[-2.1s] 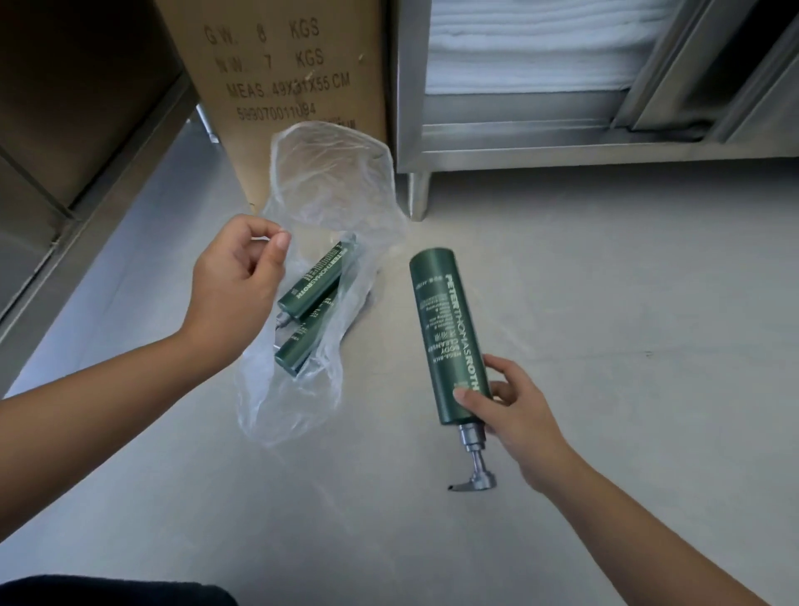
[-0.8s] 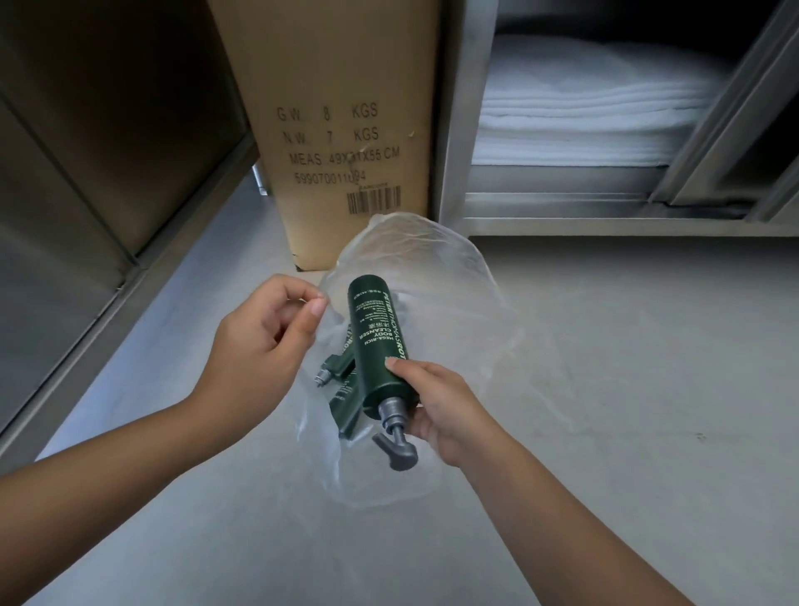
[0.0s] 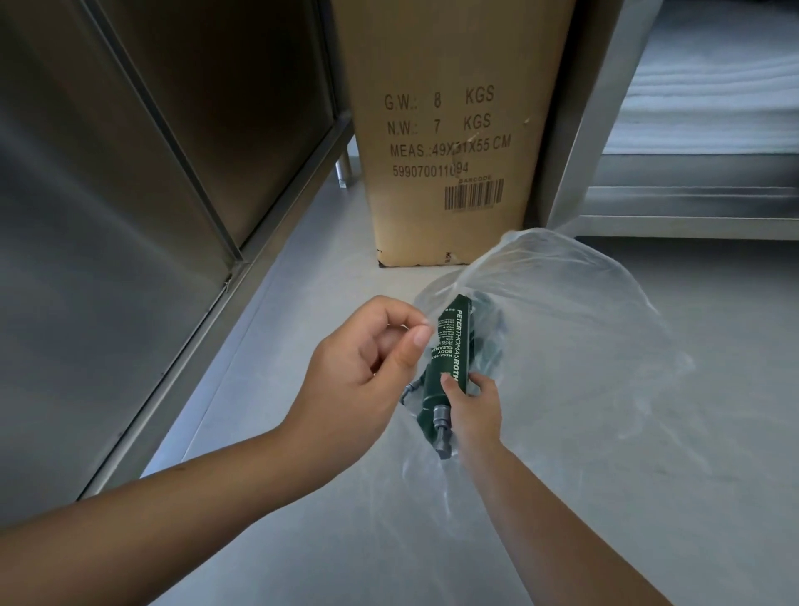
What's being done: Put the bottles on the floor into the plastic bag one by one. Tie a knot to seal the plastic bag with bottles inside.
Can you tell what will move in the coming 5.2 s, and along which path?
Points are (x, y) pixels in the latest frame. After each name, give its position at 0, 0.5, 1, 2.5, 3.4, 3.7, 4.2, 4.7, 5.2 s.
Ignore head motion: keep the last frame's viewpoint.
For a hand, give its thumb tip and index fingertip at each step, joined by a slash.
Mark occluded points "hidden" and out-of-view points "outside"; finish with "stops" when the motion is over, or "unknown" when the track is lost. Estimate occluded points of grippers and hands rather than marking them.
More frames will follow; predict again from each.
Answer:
green pump bottle: (449, 359) (478, 352) hidden hidden hidden hidden hidden hidden hidden
clear plastic bag: (531, 350) (525, 344) (565, 391) outside outside outside outside outside (740, 582)
left hand: (424, 331)/(432, 338) (464, 318)/(473, 329) (542, 314)/(552, 326) outside/(793, 281) outside outside outside (788, 401)/outside outside
right hand: (445, 373)/(463, 371) (477, 385)/(480, 365) (655, 400)/(677, 373) outside outside outside outside outside outside

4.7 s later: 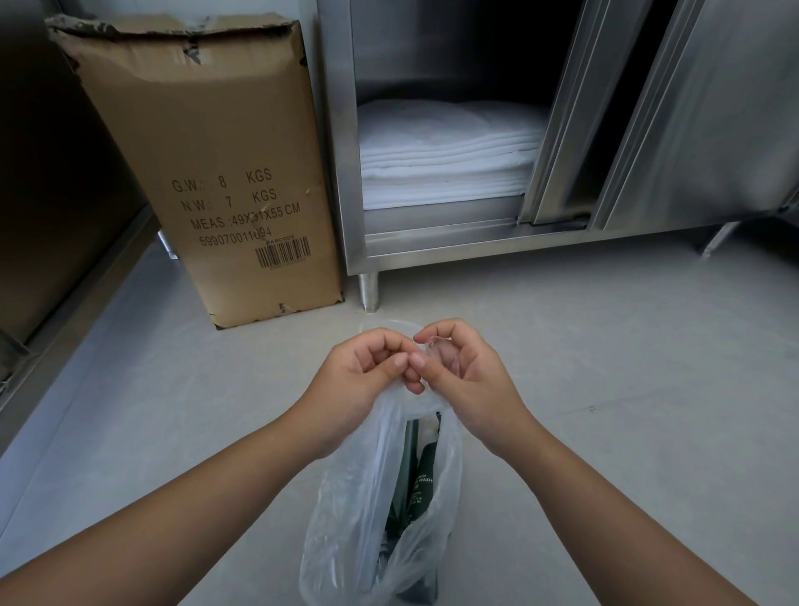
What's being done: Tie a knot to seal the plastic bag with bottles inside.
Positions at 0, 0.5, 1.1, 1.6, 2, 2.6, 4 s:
clear plastic bag: (387, 487) (392, 475) (403, 466) (421, 476) (428, 474) (413, 480) (403, 495)
left hand: (405, 357)/(424, 358) (416, 361)/(407, 354) (410, 375)/(404, 379) (422, 360)/(424, 373) (411, 348)/(413, 362) (412, 373)/(426, 371) (402, 369)/(397, 371)
right hand: (408, 356)/(412, 341) (423, 341)/(424, 350) (437, 329)/(434, 338) (422, 349)/(420, 354) (454, 345)/(418, 334) (430, 359)/(440, 351) (401, 382)/(401, 379)

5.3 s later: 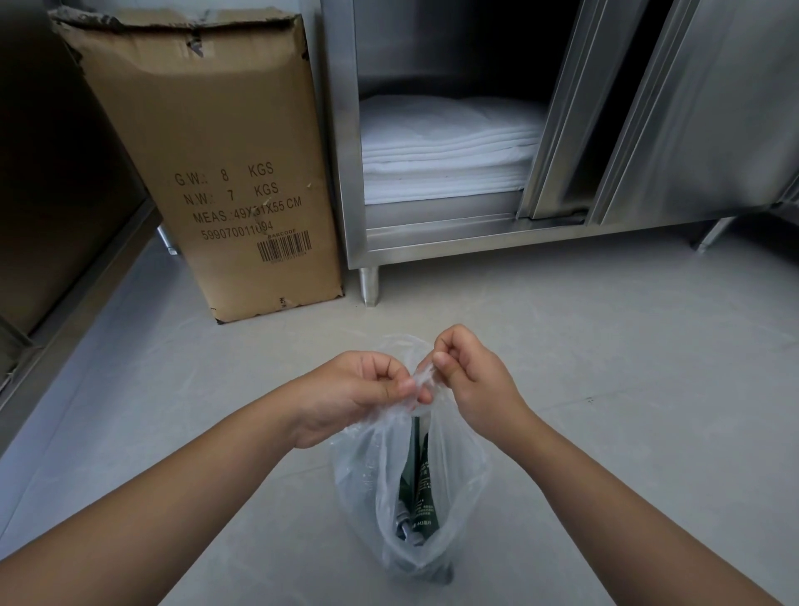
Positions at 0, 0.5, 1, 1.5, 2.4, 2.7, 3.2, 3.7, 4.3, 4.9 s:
left hand: (420, 384)/(414, 394) (428, 414)/(424, 406) (424, 389)/(404, 378) (413, 378)/(418, 390) (423, 398)/(418, 397) (412, 383)/(408, 382) (408, 380)/(399, 384) (414, 396)/(407, 377) (410, 390)/(400, 387) (414, 372)/(417, 371)
right hand: (434, 352)/(437, 363) (427, 357)/(429, 364) (429, 358)/(428, 365) (426, 375)/(427, 381) (428, 377)/(430, 382) (429, 373)/(434, 378) (438, 377)/(441, 384) (435, 376)/(438, 383) (425, 383)/(431, 391) (430, 376)/(436, 383)

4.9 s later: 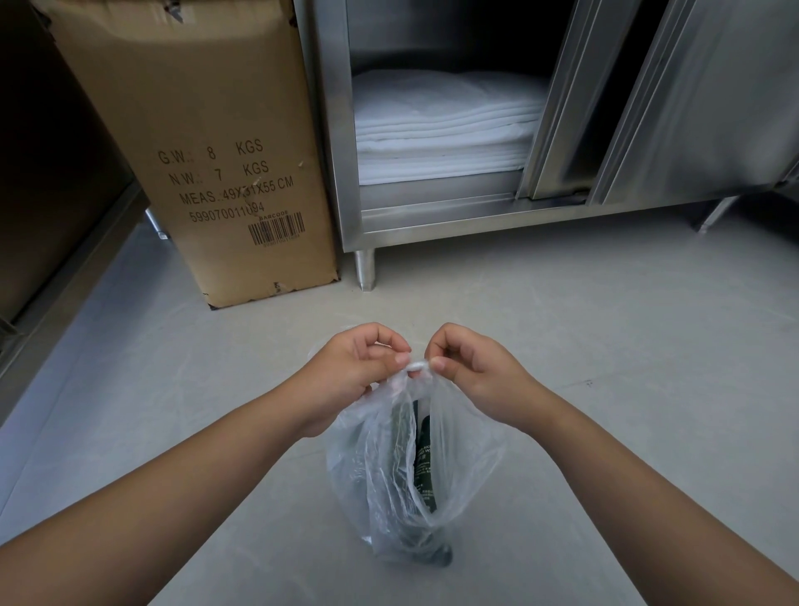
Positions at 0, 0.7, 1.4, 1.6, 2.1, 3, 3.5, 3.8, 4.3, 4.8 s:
clear plastic bag: (411, 460) (405, 452) (404, 434) (402, 434) (402, 445) (401, 447) (383, 456) (390, 456) (393, 468) (392, 479)
left hand: (411, 356)/(413, 355) (391, 344)/(390, 351) (311, 352)/(314, 355) (301, 364)/(304, 366) (333, 356)/(339, 363) (328, 374)/(338, 381) (290, 384)/(298, 370) (297, 384)/(310, 371) (369, 354)/(372, 367) (385, 361)/(393, 374)
right hand: (427, 359)/(433, 366) (448, 352)/(449, 362) (540, 385)/(524, 386) (532, 384)/(521, 388) (494, 367)/(489, 375) (471, 361)/(470, 373) (504, 369)/(503, 375) (506, 358)/(505, 367) (439, 341)/(441, 356) (394, 365)/(398, 369)

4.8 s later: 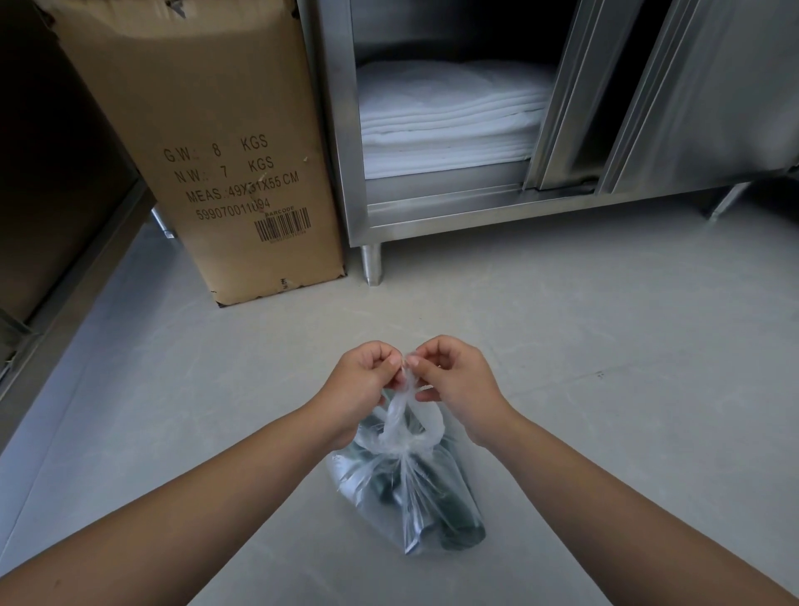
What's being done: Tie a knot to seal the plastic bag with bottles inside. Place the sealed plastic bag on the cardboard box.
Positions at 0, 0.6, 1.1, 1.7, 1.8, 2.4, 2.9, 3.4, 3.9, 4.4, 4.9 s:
clear plastic bag: (407, 472) (407, 477) (410, 470) (414, 383) (413, 360) hidden hidden hidden hidden hidden hidden
left hand: (397, 355)/(406, 368) (392, 358)/(407, 368) (411, 355)/(420, 362) (366, 321)/(379, 324) (345, 298)/(359, 303) unknown
right hand: (406, 358)/(410, 362) (392, 377)/(394, 370) (416, 369)/(413, 369) (431, 336)/(431, 332) (445, 317)/(444, 314) unknown

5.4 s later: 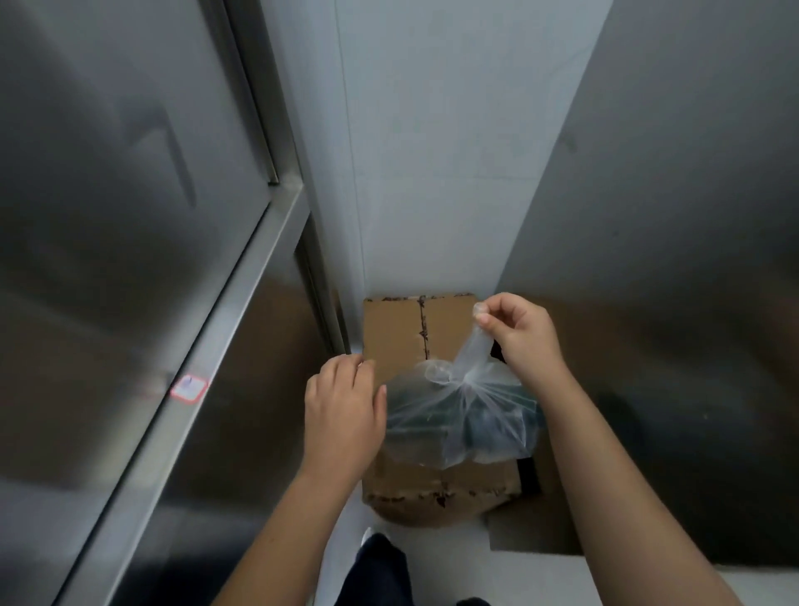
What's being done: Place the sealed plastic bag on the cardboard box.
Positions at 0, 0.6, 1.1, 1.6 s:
clear plastic bag: (462, 410) (422, 293) (424, 284) (427, 300)
left hand: (377, 395)/(367, 374) (370, 280)/(361, 266) (380, 274)/(373, 262) (392, 286)/(387, 278)
right hand: (475, 312)/(471, 316) (427, 228)/(429, 230) (437, 238)/(440, 241) (453, 273)/(452, 276)

